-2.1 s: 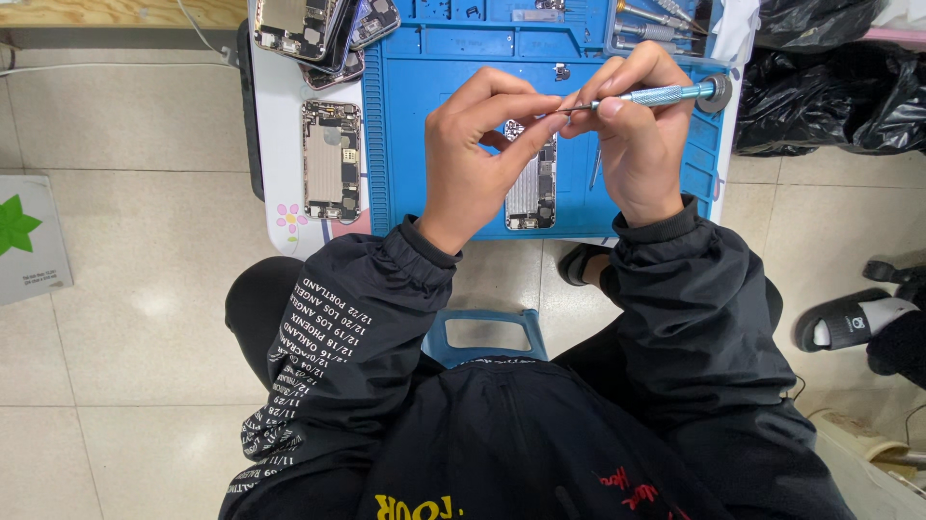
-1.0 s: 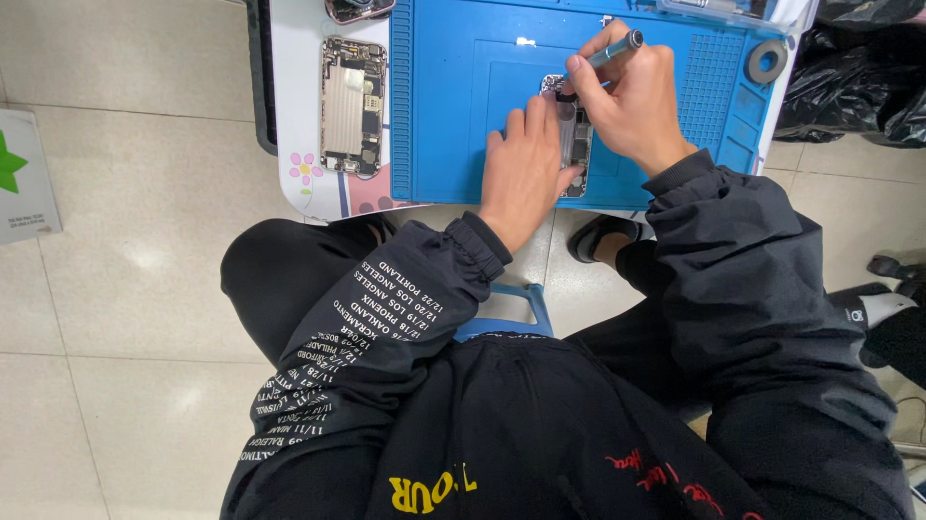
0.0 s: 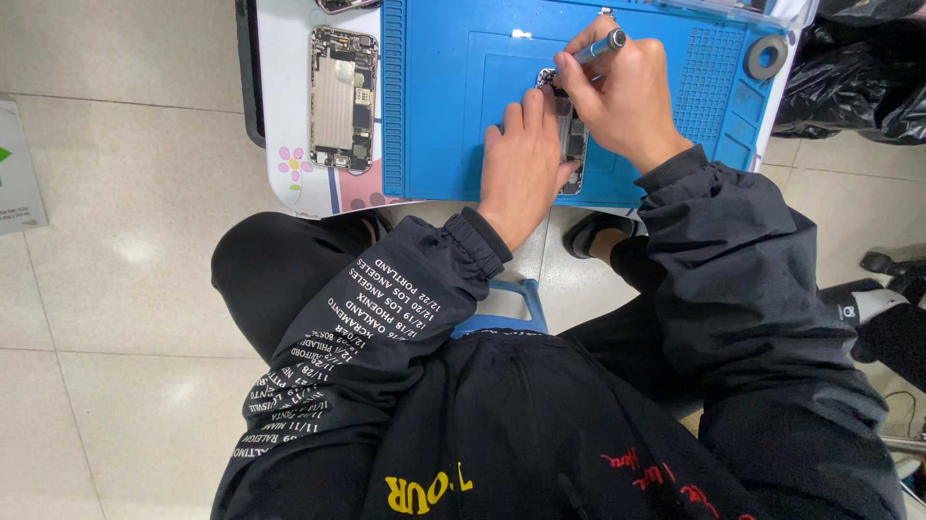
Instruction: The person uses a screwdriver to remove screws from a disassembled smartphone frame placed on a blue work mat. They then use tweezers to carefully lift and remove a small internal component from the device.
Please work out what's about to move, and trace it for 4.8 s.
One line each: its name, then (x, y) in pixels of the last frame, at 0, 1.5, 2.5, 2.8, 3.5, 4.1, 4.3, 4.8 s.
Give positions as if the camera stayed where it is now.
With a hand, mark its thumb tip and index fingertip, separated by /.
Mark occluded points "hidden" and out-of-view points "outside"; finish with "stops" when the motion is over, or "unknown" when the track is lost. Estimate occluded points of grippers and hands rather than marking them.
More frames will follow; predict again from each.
left hand: (576, 163)/(537, 119) (575, 167)/(540, 101) stops
right hand: (560, 56)/(565, 55) (567, 35)/(563, 27) (553, 33)/(564, 27) (556, 27)/(564, 29) (556, 31)/(564, 32) (561, 27)/(567, 31) (550, 31)/(564, 31) (557, 25)/(567, 26)

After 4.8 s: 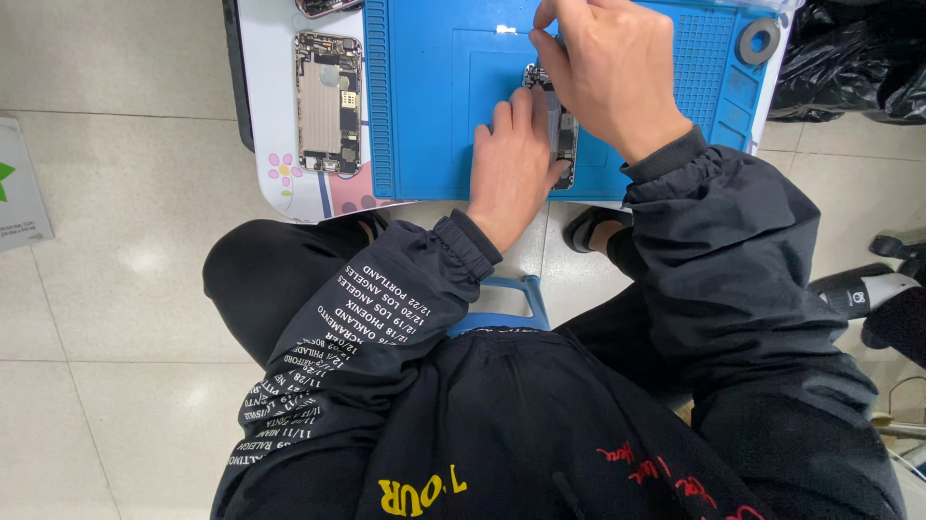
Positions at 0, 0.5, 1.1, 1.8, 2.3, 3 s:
light blue precision screwdriver: (563, 46) (558, 45) hidden hidden (639, 17) (682, 11)
left hand: (567, 160)/(530, 93) (566, 159)/(531, 91) (564, 159)/(533, 91) (561, 156)/(530, 96) (575, 155)/(533, 71) (572, 139)/(533, 66)
right hand: (538, 19)/(548, 21) (532, 25)/(547, 21) (543, 24)/(556, 30) (554, 25)/(558, 22) outside outside/(700, 9)

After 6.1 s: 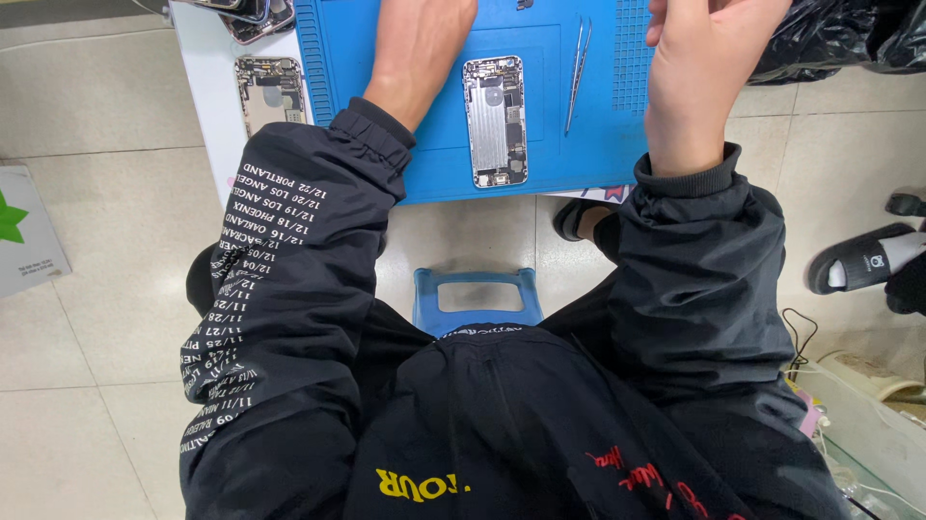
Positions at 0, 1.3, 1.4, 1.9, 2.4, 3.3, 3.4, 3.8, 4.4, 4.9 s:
light blue precision screwdriver: hidden (615, 22) (608, 23) (605, 27) (603, 27) outside (572, 10) (519, 39) (510, 45) (505, 48)
left hand: outside/(449, 20) (480, 48)/(506, 64) (479, 44)/(507, 63) (481, 55)/(507, 56) (479, 57)/(507, 54) (475, 104)/(449, 72) (471, 127)/(442, 91) (500, 149)/(463, 88) stops
right hand: outside (586, 1)/(582, 7) outside/(576, 10) (572, 8)/(566, 12) (574, 7)/(568, 11) outside/(554, 5) (533, 8)/(530, 13) (482, 41)/(492, 57) (476, 46)/(487, 59) (472, 51)/(483, 57)

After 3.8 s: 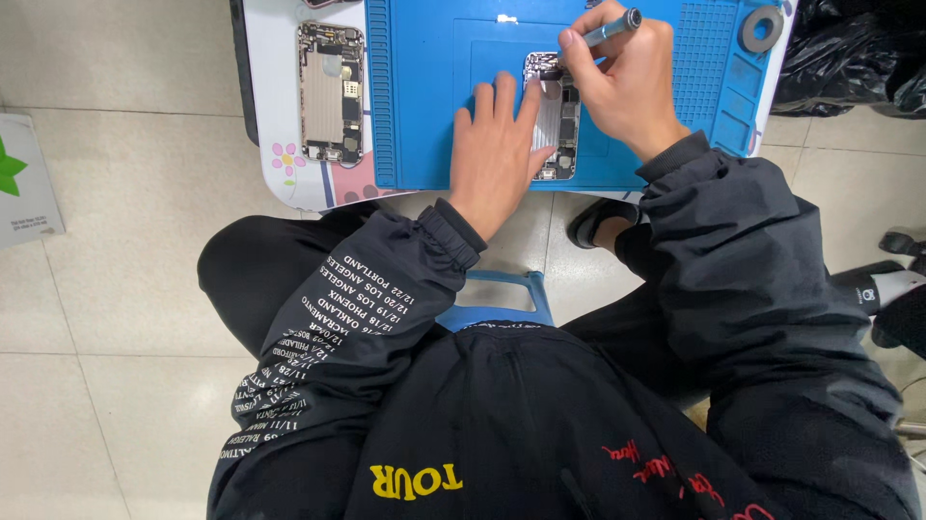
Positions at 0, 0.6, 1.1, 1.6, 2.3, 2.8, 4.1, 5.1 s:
light blue precision screwdriver: (599, 36) (586, 42) (580, 45) (573, 35) (574, 29) (575, 32) hidden (569, 33)
right hand: (563, 34)/(567, 51) (553, 39)/(558, 54) (547, 44)/(556, 51) (540, 47)/(566, 13) (560, 23)/(564, 20) (551, 26)/(571, 23) unknown

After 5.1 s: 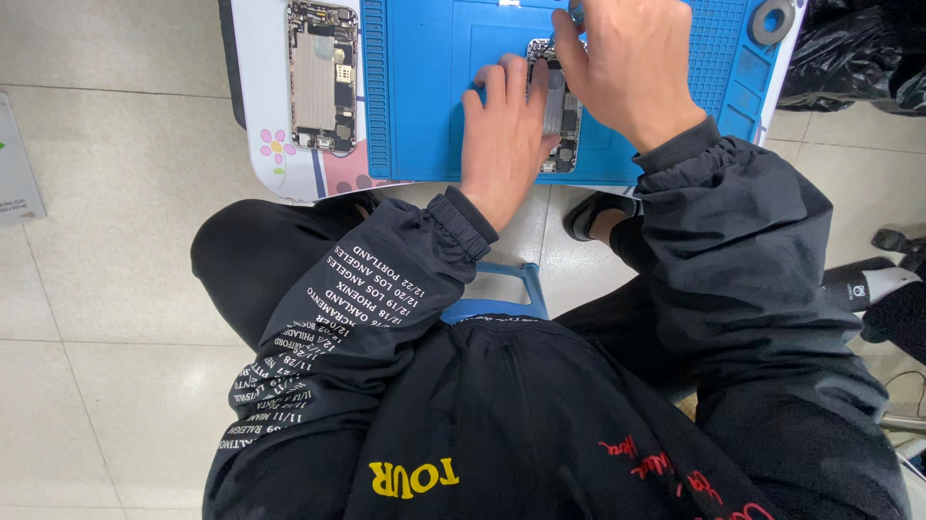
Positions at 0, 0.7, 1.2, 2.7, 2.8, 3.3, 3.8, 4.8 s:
light blue precision screwdriver: (576, 17) (574, 13) (578, 14) (811, 9) (806, 22) (788, 69) (754, 95) (740, 97)
left hand: (552, 132)/(525, 68) (553, 131)/(523, 71) (553, 131)/(527, 66) (556, 135)/(536, 49) stops
right hand: (563, 6)/(584, 14) outside/(574, 4) (555, 4)/(571, 3) outside/(841, 27) outside/(833, 48) (796, 62)/(802, 38) (737, 76)/(770, 77) (743, 70)/(772, 83)

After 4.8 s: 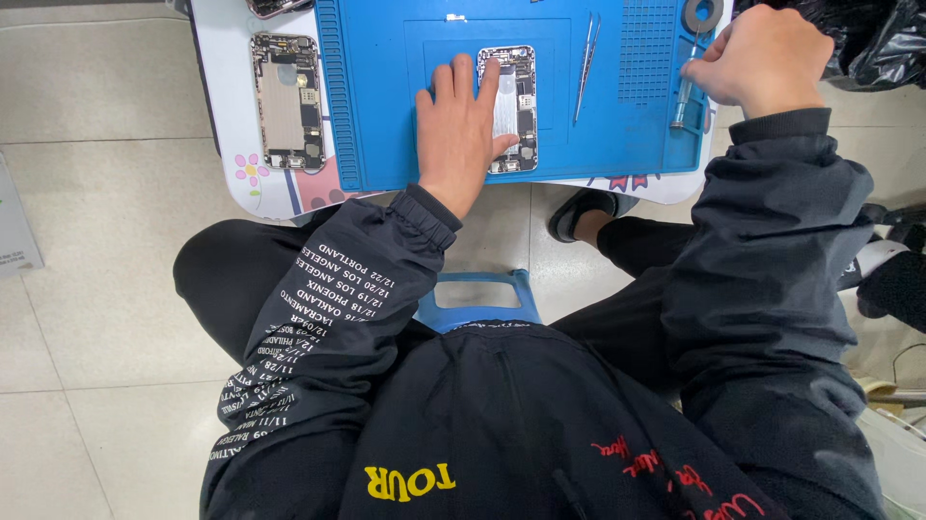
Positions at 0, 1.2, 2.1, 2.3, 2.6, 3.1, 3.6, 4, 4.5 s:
metal tweezers: (586, 68) (555, 12) (501, 20) (502, 22) (501, 22) (503, 21) (540, 42) (540, 69) (533, 74)
small silver metal bracket: (456, 17) (456, 17) (456, 17) (456, 17) (457, 19) (459, 18) (505, 31) (507, 60) (506, 70)
left hand: (513, 136)/(487, 57) (509, 142)/(482, 69) (488, 138)/(486, 83) (480, 130)/(486, 85) (484, 134)/(486, 84) (488, 140)/(484, 86) (491, 147)/(475, 107) (501, 145)/(478, 79) (501, 141)/(476, 65)
right hand: (687, 63)/(715, 71) (551, 22)/(566, 20) (489, 21)/(496, 12) (490, 23)/(496, 12) (492, 20)/(497, 13) (496, 19)/(497, 14) (524, 37)/(535, 39) (529, 67)/(545, 68) (533, 62)/(554, 77)

